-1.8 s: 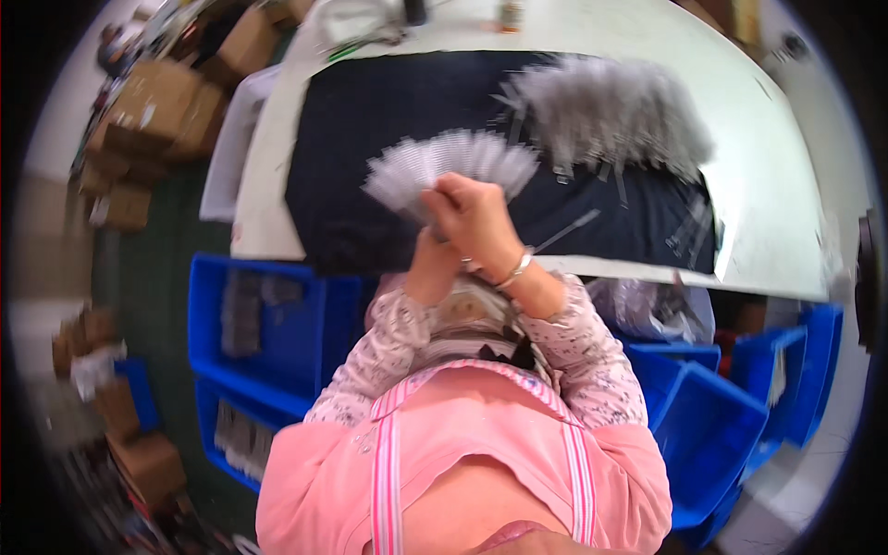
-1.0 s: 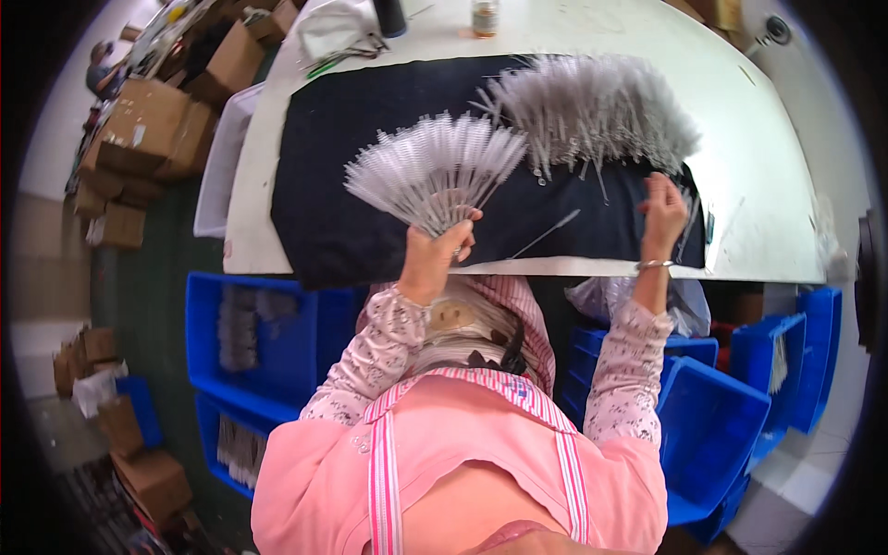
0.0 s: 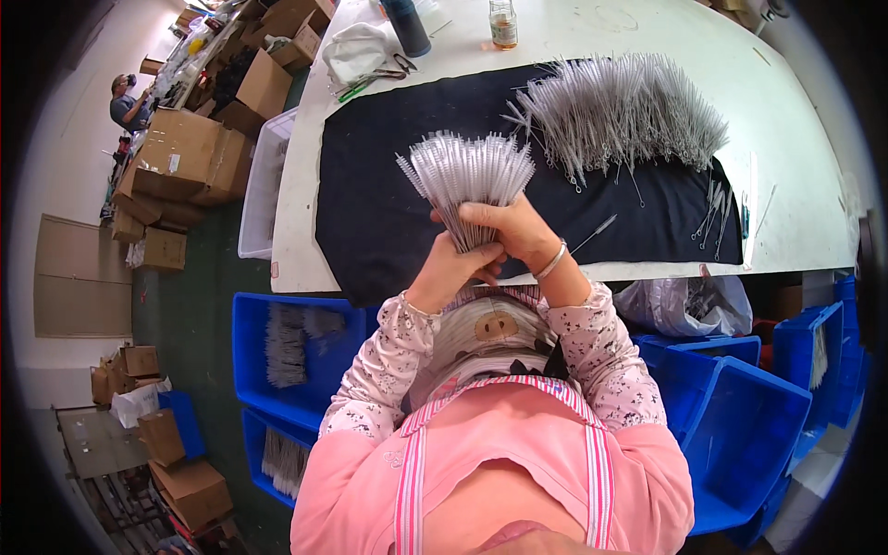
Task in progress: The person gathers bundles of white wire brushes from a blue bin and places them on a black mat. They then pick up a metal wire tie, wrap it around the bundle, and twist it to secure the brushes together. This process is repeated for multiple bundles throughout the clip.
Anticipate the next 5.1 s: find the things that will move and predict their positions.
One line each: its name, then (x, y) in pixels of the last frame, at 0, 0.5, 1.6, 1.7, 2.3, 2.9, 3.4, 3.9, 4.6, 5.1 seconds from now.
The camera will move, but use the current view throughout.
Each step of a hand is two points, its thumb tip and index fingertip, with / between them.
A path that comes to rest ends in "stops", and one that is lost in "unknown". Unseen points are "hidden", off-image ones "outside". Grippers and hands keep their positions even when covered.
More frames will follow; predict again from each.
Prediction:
small bundle of white wire brushes: (466, 183) (434, 185) (396, 153) (389, 148) (375, 145) (377, 141) (374, 149) stops
large bundle of white wire brushes: hidden hidden hidden hidden hidden (592, 94) (581, 87) (546, 101) (478, 107) (462, 169)
left hand: (497, 245)/(495, 237) (478, 227)/(475, 207) (427, 184)/(406, 180) (415, 179)/(390, 175) (397, 162)/(351, 167) (439, 146)/(403, 127) (594, 112)/(590, 111) (557, 95)/(559, 96) (495, 90)/(494, 95) (499, 174)/(485, 166)
right hand: (465, 208)/(455, 186) (500, 174)/(492, 176) (516, 175)/(530, 157) (541, 160)/(556, 146) (584, 108)/(615, 102) (580, 111)/(605, 105) (583, 105)/(601, 90) (571, 106)/(575, 98) (591, 118)/(589, 114) (486, 224)/(488, 210)

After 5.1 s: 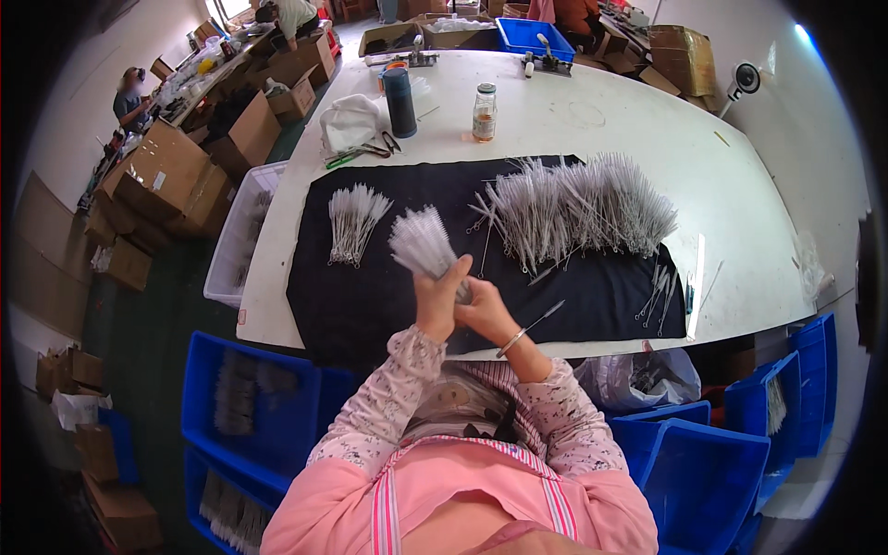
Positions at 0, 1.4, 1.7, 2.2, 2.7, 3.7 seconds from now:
large bundle of white wire brushes: (431, 253) (431, 309) (436, 319) (430, 312) (436, 312) (454, 241)
left hand: (464, 261)/(452, 251) (442, 273)/(439, 245) (445, 274)/(439, 247) (443, 264)/(440, 240) (449, 282)/(449, 266) (410, 301)/(400, 281)
right hand: (447, 304)/(450, 292) (390, 277)/(397, 248) (385, 294)/(380, 256) (385, 279)/(392, 259) (418, 284)/(421, 270) (493, 223)/(488, 237)

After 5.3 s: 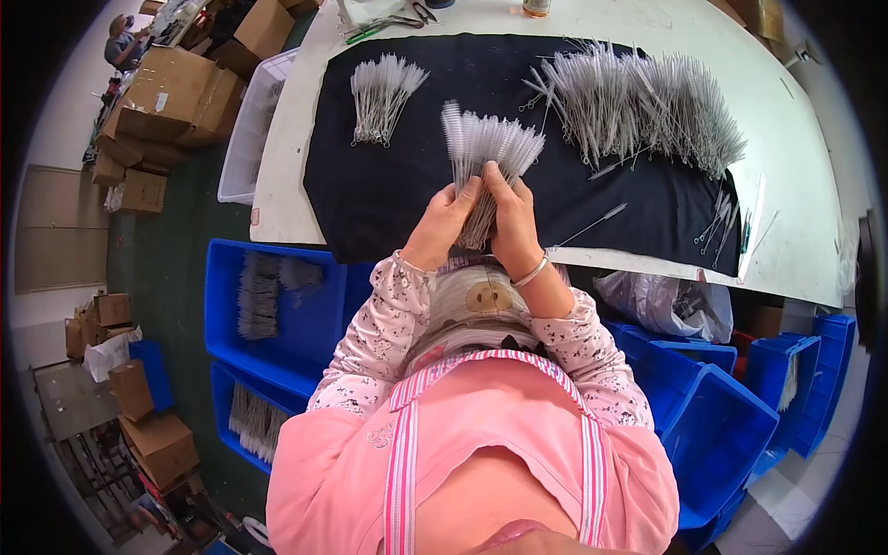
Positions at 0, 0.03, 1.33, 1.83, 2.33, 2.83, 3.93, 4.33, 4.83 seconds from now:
large bundle of white wire brushes: (487, 164) (486, 164) (464, 163) (474, 174) (458, 182) (450, 188) (472, 192) (470, 171) (477, 170)
single white wire brush: hidden hidden hidden hidden hidden hidden (541, 108) (622, 161) hidden
left hand: (476, 181)/(489, 186) (474, 180)/(486, 186) (436, 160)/(449, 160) (497, 215)/(502, 194) (487, 229)/(488, 213) (480, 220)/(477, 204) (484, 241)/(488, 231) (479, 183)/(501, 182) (489, 217)/(513, 204)
right hand: (491, 166)/(480, 168) (492, 166)/(480, 168) (505, 152)/(500, 155) (488, 178)/(489, 161) (507, 159)/(532, 108) (512, 162)/(520, 151) (555, 87)/(551, 83) (526, 226)/(516, 215) (497, 291)/(472, 259)

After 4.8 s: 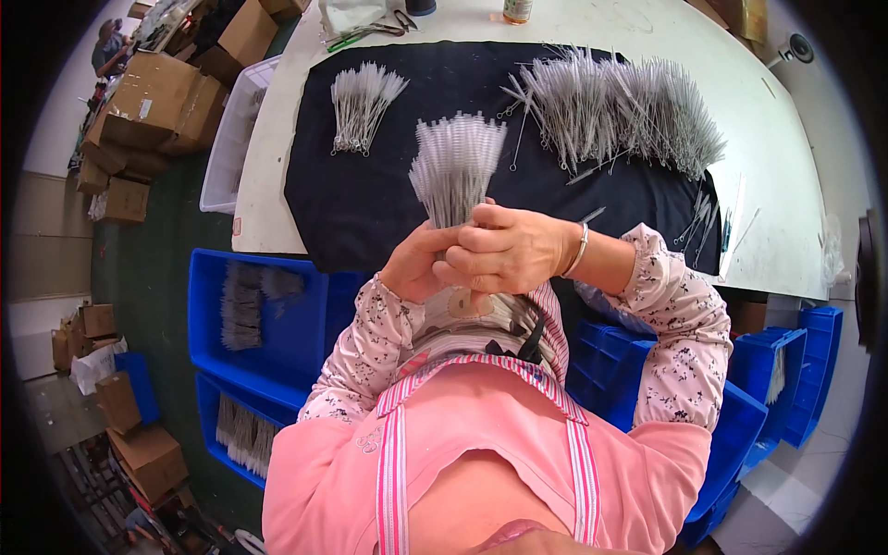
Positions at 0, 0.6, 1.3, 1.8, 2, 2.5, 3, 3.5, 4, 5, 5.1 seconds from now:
large bundle of white wire brushes: (455, 178) (425, 160) (425, 168) (426, 184) (424, 192) (449, 218) (461, 219) (398, 167) (405, 163) (438, 189) (456, 193)
left hand: (468, 224)/(491, 211) (464, 195)/(482, 177) (468, 215)/(460, 185) (447, 208)/(445, 191) (436, 209)/(433, 191) (419, 217)/(425, 184) (425, 219)/(440, 187) (435, 192)/(440, 190) (442, 194)/(444, 189) (420, 214)/(421, 195) (431, 219)/(432, 200)
right hand: (477, 297)/(451, 266) (445, 217)/(451, 168) (470, 180)/(469, 174) (484, 187)/(483, 167) (532, 166)/(544, 137) (511, 194)/(503, 186) (514, 171)/(517, 167) (568, 171)/(572, 176) (451, 223)/(462, 224) (466, 217)/(468, 213) (461, 218)/(463, 210)

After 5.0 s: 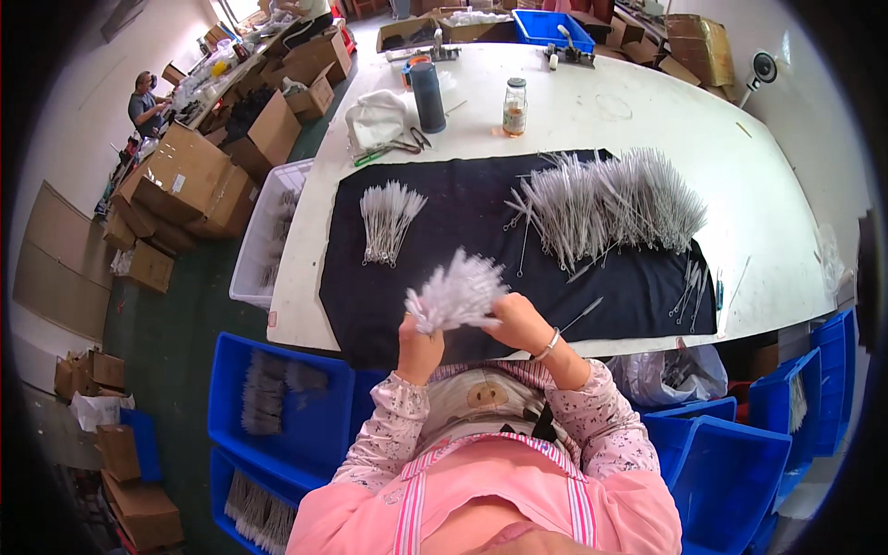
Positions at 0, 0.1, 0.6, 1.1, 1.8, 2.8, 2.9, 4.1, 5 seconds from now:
large bundle of white wire brushes: (457, 296) (471, 299) (396, 274) (403, 278) (436, 265) (456, 257) (457, 258) (470, 261) (470, 262)
left hand: (441, 318)/(442, 301) (451, 322)/(451, 305) (433, 307)/(431, 304) (440, 313)/(436, 300) (473, 304)/(469, 288) (486, 301)/(478, 283) (487, 301)/(477, 283) (487, 307)/(481, 288) (476, 290)/(482, 288)
right hand: (481, 319)/(483, 315) (477, 320)/(479, 313) (553, 234)/(548, 240) (560, 355)/(564, 358) (475, 268)/(472, 273) (484, 266)/(479, 265) (485, 265)/(479, 265) (487, 278)/(489, 276) (488, 275)/(478, 270)

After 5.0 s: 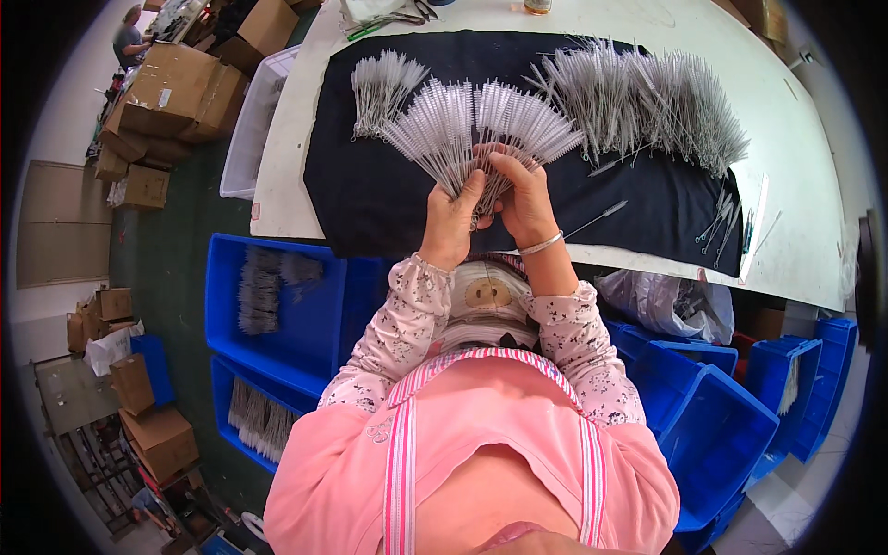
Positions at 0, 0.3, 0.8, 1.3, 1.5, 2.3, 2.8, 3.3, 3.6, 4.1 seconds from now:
large bundle of white wire brushes: (475, 139) (476, 137) (480, 140) (477, 137) (483, 135) (489, 141) (487, 141) (496, 145) (502, 146) (474, 120)
left hand: (479, 171)/(487, 170) (481, 172)/(485, 172) (477, 169)/(487, 172) (472, 168)/(486, 165) (482, 171)/(488, 171) (468, 167)/(491, 176) (463, 165)/(482, 169) (487, 177)/(492, 174) (515, 213)/(505, 193) (487, 174)/(477, 161)
right hand: (495, 154)/(484, 149) (487, 155)/(484, 152) (491, 152)/(487, 144) (497, 150)/(489, 148) (484, 155)/(484, 148) (498, 155)/(495, 147) (498, 155)/(489, 147) (502, 160)/(492, 153) (512, 155)/(491, 149) (474, 163)/(504, 122)

